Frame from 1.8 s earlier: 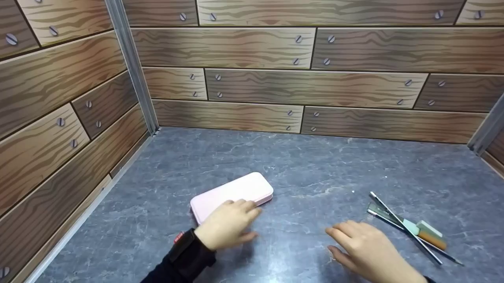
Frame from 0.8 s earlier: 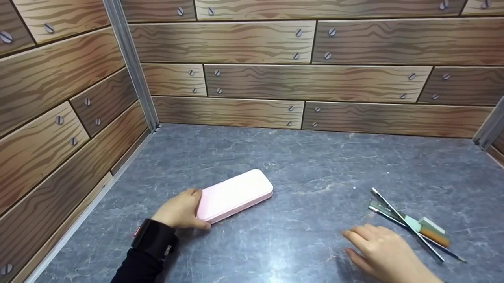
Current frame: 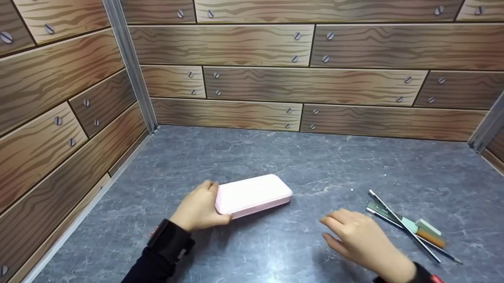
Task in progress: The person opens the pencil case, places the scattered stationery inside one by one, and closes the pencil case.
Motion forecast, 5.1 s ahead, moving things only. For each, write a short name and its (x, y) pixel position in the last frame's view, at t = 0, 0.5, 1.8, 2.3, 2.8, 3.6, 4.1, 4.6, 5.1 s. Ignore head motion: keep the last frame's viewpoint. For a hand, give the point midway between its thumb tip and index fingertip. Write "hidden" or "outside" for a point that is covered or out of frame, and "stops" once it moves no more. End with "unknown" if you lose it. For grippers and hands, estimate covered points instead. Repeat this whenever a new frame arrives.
pink pencil case: (251, 196) (278, 194) (299, 185) (296, 180) (296, 183) (297, 185) (295, 185) (298, 188) (315, 203)
left hand: (233, 202) (264, 198) (278, 189) (278, 186) (279, 188) (280, 189) (279, 188) (281, 190) (292, 208)
right hand: (327, 229) (301, 206) (314, 195) (317, 194) (316, 192) (318, 193) (318, 193) (327, 185) (354, 174)

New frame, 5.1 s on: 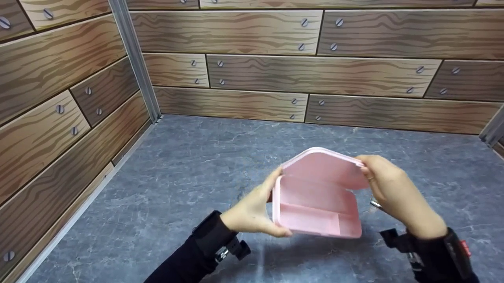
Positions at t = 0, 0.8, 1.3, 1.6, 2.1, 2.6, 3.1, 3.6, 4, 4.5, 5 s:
pink pencil case: (319, 197) (337, 210) (327, 224) (327, 231) (326, 236) (312, 227) (279, 201) (266, 191) stops
left hand: (295, 200) (305, 215) (295, 191) (293, 194) (290, 199) (279, 192) (248, 174) (234, 172) (230, 175) stops
right hand: (361, 168) (365, 172) (343, 185) (335, 192) (332, 194) (322, 228) (323, 233) (315, 223) (315, 217) stops

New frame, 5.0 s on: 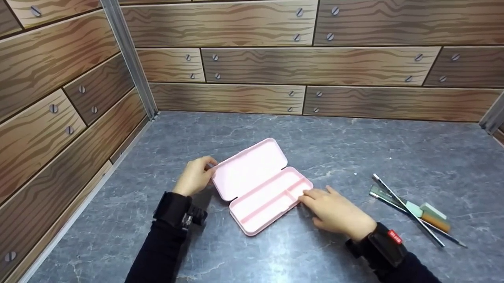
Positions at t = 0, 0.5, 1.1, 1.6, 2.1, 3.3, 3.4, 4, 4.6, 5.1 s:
pale green eraser: (434, 211) (434, 211) (434, 211) (434, 211) (434, 211) (431, 206) (426, 204) (372, 199) (313, 193) (308, 194)
left hand: (226, 170) (232, 167) (268, 185) (272, 192) (274, 196) (275, 200) (275, 200) (282, 197) (308, 194) (308, 198)
right hand: (312, 210) (310, 203) (347, 204) (414, 199) (438, 209) (436, 210) (432, 208) (387, 200) (324, 194) (318, 195)

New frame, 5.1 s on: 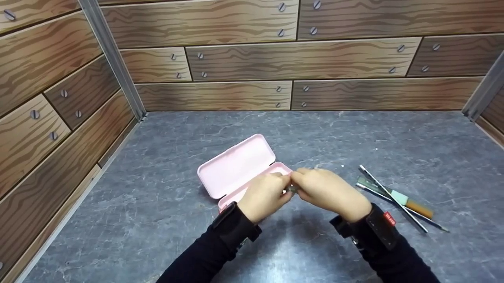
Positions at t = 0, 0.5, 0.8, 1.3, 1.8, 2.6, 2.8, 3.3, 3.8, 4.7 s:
pale green eraser: (291, 188) (291, 187) (280, 183) (285, 178) (286, 179) (286, 180) stops
left hand: (295, 192) (286, 191) (279, 189) (286, 183) (289, 181) (288, 182) (289, 182) (290, 184) (300, 197) (289, 224)
right hand: (305, 188) (306, 189) (310, 195) (312, 199) (311, 199) (311, 199) (310, 200) (314, 196) (314, 202) (330, 215)

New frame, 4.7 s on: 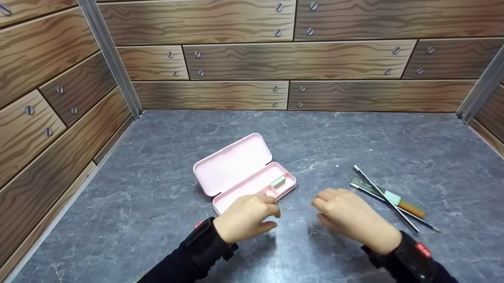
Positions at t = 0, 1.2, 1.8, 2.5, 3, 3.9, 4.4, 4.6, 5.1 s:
orange-brown eraser: (412, 209) (408, 208) (408, 205) (370, 175) (308, 171) (291, 179) (291, 177) (288, 180) (289, 176)
left hand: (282, 222) (268, 226) (269, 221) (286, 186) (293, 178) (292, 184) (292, 186) (289, 187) (287, 184)
right hand: (323, 214) (416, 215) (418, 211) (379, 181) (319, 176) (304, 183) (300, 182) (303, 182) (309, 193)

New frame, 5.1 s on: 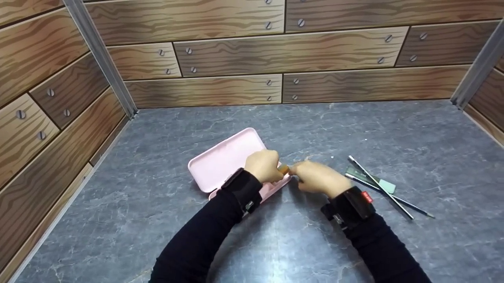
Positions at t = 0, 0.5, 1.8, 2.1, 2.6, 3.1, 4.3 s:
orange-brown eraser: (283, 169) (282, 174) hidden (278, 179) stops
left hand: (282, 177) (285, 177) (289, 181) (286, 184) (273, 187) (262, 187) (263, 188)
right hand: (305, 185) (305, 187) (300, 184) (298, 185) (322, 182) (375, 178) (384, 189)

